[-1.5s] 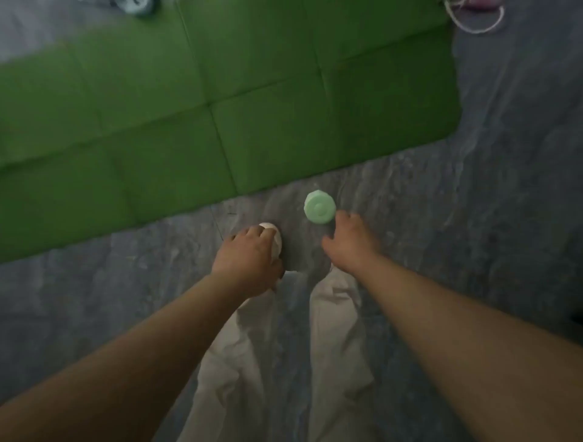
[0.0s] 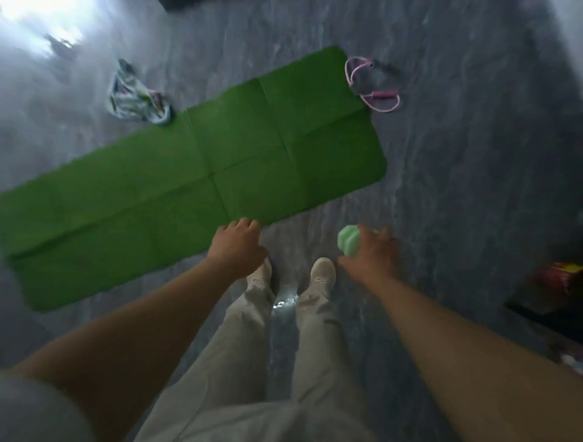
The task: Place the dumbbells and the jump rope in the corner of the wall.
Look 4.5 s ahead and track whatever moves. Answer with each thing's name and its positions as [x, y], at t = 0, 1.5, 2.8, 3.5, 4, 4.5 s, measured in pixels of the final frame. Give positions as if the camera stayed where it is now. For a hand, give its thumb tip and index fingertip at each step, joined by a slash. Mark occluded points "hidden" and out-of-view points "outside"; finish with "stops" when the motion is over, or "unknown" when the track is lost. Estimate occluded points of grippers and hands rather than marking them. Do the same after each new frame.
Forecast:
mint green dumbbell: [355, 241] outside [421, 6] outside outside outside
pink jump rope: [369, 86] [369, 86] [369, 86] [381, 45] outside outside
left hand: [262, 248]/[256, 229] outside [394, 54]/[380, 52] [402, 24]/[400, 13] outside outside
right hand: [340, 262]/[360, 232] outside [430, 13]/outside outside outside outside

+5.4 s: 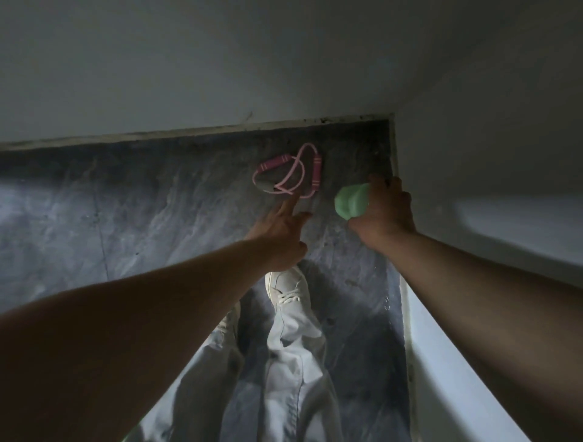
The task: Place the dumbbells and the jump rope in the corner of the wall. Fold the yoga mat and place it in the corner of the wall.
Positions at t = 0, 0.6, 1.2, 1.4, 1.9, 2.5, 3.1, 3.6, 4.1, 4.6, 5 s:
mint green dumbbell: [356, 201] [348, 189] [335, 192] [348, 191] [348, 191] [348, 191] [348, 191] [348, 191] [348, 191] hidden hidden
left hand: [301, 244]/[314, 209] [276, 244]/[286, 208] [240, 259]/[241, 220] [212, 295]/[208, 259] unknown
right hand: [351, 220]/[372, 182] [343, 206]/[357, 165] [329, 203]/[336, 177] [303, 259]/[297, 225] unknown

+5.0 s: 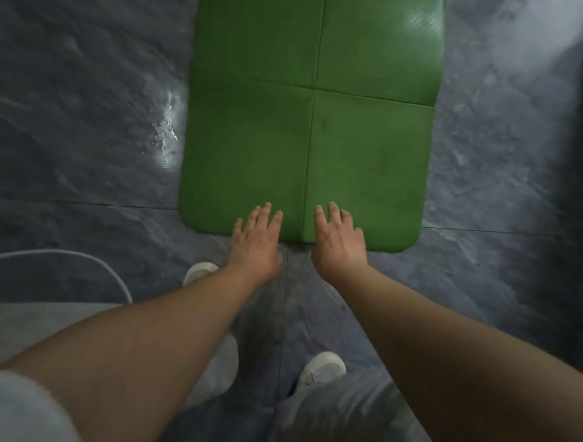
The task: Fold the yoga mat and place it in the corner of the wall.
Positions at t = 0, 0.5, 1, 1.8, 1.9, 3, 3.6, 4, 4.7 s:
green and teal yoga mat: [314, 105] [314, 105] [314, 105] [318, 82] [319, 81] [320, 87] [330, 80] [330, 78] [332, 71]
left hand: [279, 250]/[277, 208] [291, 240]/[285, 198] [281, 234]/[282, 198] [241, 220]/[217, 180] [233, 220]/[208, 181] [207, 210]/[184, 193] [252, 219]/[258, 187] [272, 226]/[285, 201] [278, 216]/[252, 164]
right hand: [323, 247]/[322, 203] [295, 239]/[298, 193] [301, 232]/[296, 199] [311, 231]/[304, 206] [310, 233]/[303, 206] [249, 230]/[233, 199] [258, 183]/[251, 156] [266, 178]/[273, 182] [262, 206]/[256, 164]

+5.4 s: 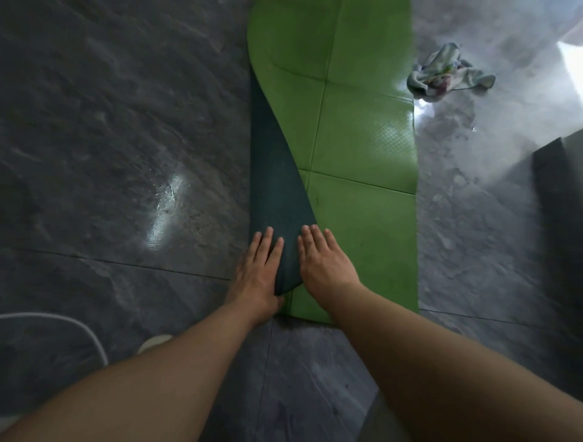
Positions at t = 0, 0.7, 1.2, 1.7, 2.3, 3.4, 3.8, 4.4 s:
green and teal yoga mat: [332, 155] [363, 168] [369, 181] [366, 188] [369, 187] [366, 184] [368, 174] [370, 174]
left hand: [284, 293]/[277, 235] [336, 311]/[350, 254] [331, 323]/[348, 261] [318, 324]/[342, 262] [322, 324]/[343, 262] [300, 308]/[334, 272] [314, 309]/[340, 272] [306, 304]/[331, 265]
right hand: [306, 259]/[301, 228] [374, 279]/[383, 254] [372, 308]/[371, 269] [355, 317]/[352, 265] [357, 326]/[353, 263] [354, 311]/[353, 284] [350, 321]/[352, 276] [356, 300]/[354, 268]

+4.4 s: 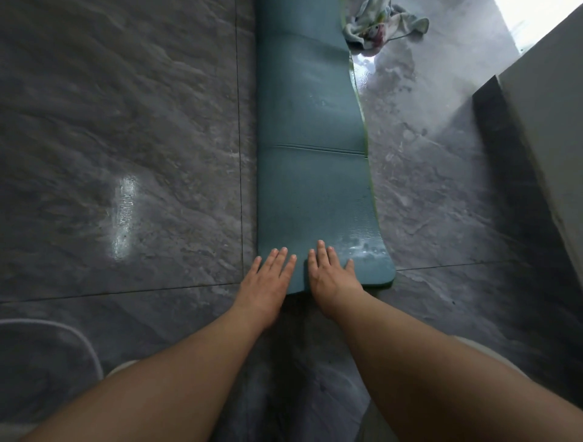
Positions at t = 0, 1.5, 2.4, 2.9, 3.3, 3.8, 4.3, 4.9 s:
green and teal yoga mat: [313, 146] [329, 81] [344, 14] outside outside outside outside outside
left hand: [273, 294]/[291, 249] [287, 255]/[312, 196] [294, 152]/[325, 115] [315, 40]/[339, 8] outside outside [269, 15]/outside [277, 31]/[287, 3]
right hand: [322, 278]/[315, 247] [380, 250]/[364, 193] [384, 143]/[371, 113] [391, 50]/[382, 26] outside outside [331, 15]/outside [319, 33]/[313, 15]

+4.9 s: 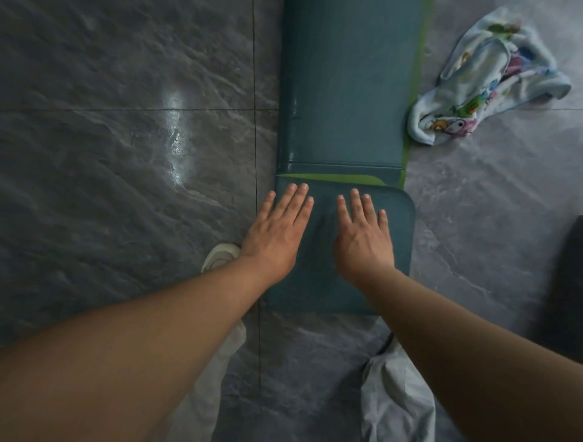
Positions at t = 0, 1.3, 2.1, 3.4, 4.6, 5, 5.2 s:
green and teal yoga mat: [344, 150] [338, 201] [336, 213] [351, 202] [378, 252] [391, 178] [405, 132]
left hand: [291, 237]/[307, 193] [306, 303]/[316, 262] [292, 292]/[307, 260] [302, 320]/[336, 281] [327, 417]/[365, 361] [336, 366]/[377, 293] [334, 335]/[372, 250]
right hand: [344, 234]/[344, 193] [328, 301]/[326, 263] [326, 305]/[326, 264] [358, 321]/[355, 278] [385, 407]/[381, 356] [399, 360]/[400, 289] [406, 326]/[412, 256]

